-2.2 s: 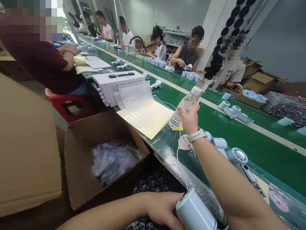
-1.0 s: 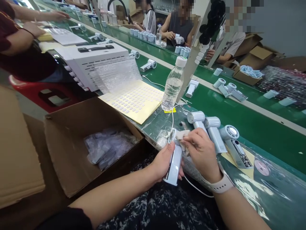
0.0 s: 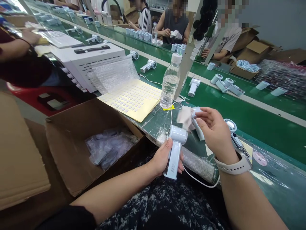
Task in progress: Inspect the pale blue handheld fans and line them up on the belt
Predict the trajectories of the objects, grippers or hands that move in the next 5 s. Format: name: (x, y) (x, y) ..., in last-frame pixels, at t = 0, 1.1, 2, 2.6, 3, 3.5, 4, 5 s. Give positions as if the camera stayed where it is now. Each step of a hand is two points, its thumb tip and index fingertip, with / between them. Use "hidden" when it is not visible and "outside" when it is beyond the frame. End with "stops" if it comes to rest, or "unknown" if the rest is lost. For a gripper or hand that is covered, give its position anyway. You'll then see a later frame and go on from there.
pale blue handheld fan: (237, 137) (237, 137) (237, 137) (237, 137) (236, 134) (241, 123) (225, 152) (227, 140)
pale blue handheld fan: (214, 126) (214, 126) (214, 126) (214, 126) (214, 126) (219, 129) (201, 141) (196, 139)
white charging cable: (203, 183) (257, 176) (257, 176) (257, 176) (257, 176) (257, 176) (233, 180) (193, 188)
left hand: (171, 136)/(182, 154) (199, 174)/(200, 153) (199, 142)/(203, 137) (193, 142)/(196, 141) (193, 142)/(196, 142) (200, 145)/(202, 144) (194, 131)/(204, 145) (185, 126)/(202, 144)
right hand: (198, 120)/(198, 113) (211, 172)/(206, 165) (255, 180)/(234, 163) unknown

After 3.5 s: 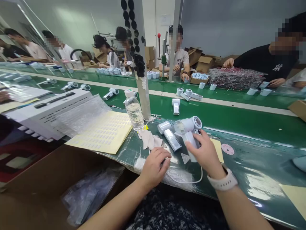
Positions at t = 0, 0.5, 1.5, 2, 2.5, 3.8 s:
pale blue handheld fan: (197, 128) (178, 163) (165, 156) (160, 157) (163, 159) (185, 167)
pale blue handheld fan: (187, 136) (164, 158) (150, 160) (146, 160) (148, 162) (172, 180)
white charging cable: (189, 182) (178, 192) (157, 211) (157, 212) (157, 211) (200, 165)
left hand: (172, 159)/(175, 157) (153, 151)/(170, 160) (134, 154)/(161, 161) (128, 150)/(155, 161) (130, 158)/(158, 165) (169, 173)/(183, 192)
right hand: (184, 141)/(186, 137) (188, 159)/(188, 150) (162, 193)/(168, 213) (164, 194)/(165, 208) (168, 188)/(172, 211) (173, 183)/(179, 182)

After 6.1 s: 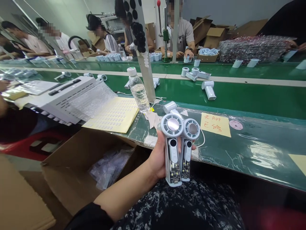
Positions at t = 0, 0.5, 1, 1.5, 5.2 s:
pale blue handheld fan: (188, 147) (170, 121) (171, 119) (163, 120) hidden
pale blue handheld fan: (173, 146) (167, 141) (169, 141) (168, 147) (213, 67)
pale blue handheld fan: (209, 89) (209, 89) (209, 89) (209, 89) (227, 89)
left hand: (158, 130)/(179, 154) (166, 152)/(185, 144) (177, 153)/(187, 146) (183, 157)/(187, 151) unknown

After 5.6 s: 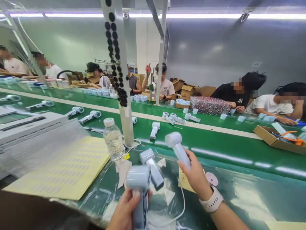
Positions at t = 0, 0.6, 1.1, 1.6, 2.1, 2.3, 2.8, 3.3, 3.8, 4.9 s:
pale blue handheld fan: hidden (140, 194) (134, 204) (136, 200) (169, 204) (184, 205) (183, 218) (181, 218) (180, 222) (183, 227)
pale blue handheld fan: (178, 148) (123, 215) (109, 223) (117, 223) outside (126, 195) (135, 209) (142, 211) (141, 214) (143, 219)
white charging cable: (182, 211) outside outside outside hidden hidden hidden hidden hidden hidden
right hand: (181, 162)/(182, 152) (172, 192)/(171, 196) outside outside outside/(157, 215) outside/(175, 207) outside/(174, 220) outside/(172, 216) outside/(170, 225) outside/(175, 229)

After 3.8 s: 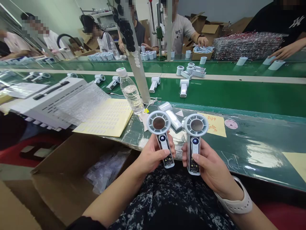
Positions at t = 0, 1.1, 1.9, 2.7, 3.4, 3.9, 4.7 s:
pale blue handheld fan: (195, 142) (197, 145) (200, 154) (208, 153) (205, 151) (204, 149) (205, 153)
pale blue handheld fan: (162, 137) (164, 139) (173, 149) (172, 146) (173, 147) (176, 148) (179, 151)
left hand: (171, 151)/(169, 134) (171, 148)/(172, 141) (165, 148)/(169, 139) (168, 141)/(181, 147) (172, 145)/(180, 141) (175, 147)/(180, 139) (178, 155)/(180, 140)
right hand: (190, 151)/(186, 144) (195, 148)/(189, 146) (209, 148)/(195, 144) (215, 145)/(200, 147) (211, 143)/(207, 134) (209, 143)/(207, 135) (208, 142)/(198, 134)

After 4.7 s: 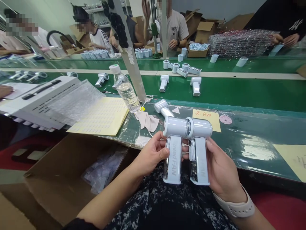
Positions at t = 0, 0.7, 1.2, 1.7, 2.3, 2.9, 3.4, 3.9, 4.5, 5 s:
pale blue handheld fan: (200, 148) (212, 174) (267, 178) (299, 135) outside hidden hidden hidden hidden hidden
pale blue handheld fan: (174, 147) (176, 176) (108, 166) (179, 142) outside hidden hidden hidden hidden hidden
pale blue handheld fan: (196, 85) (196, 85) (196, 85) (196, 85) (196, 85) (191, 69) (173, 71) (169, 58) hidden hidden
pale blue handheld fan: (164, 82) (164, 82) (164, 82) (164, 82) (164, 82) (164, 82) (150, 65) (157, 63) (186, 77) hidden
left hand: (172, 150)/(175, 136) (176, 164)/(185, 158) (141, 155)/(142, 135) (185, 166)/(178, 122) unknown
right hand: (203, 137)/(194, 130) (194, 178)/(198, 147) (277, 171)/(268, 148) unknown

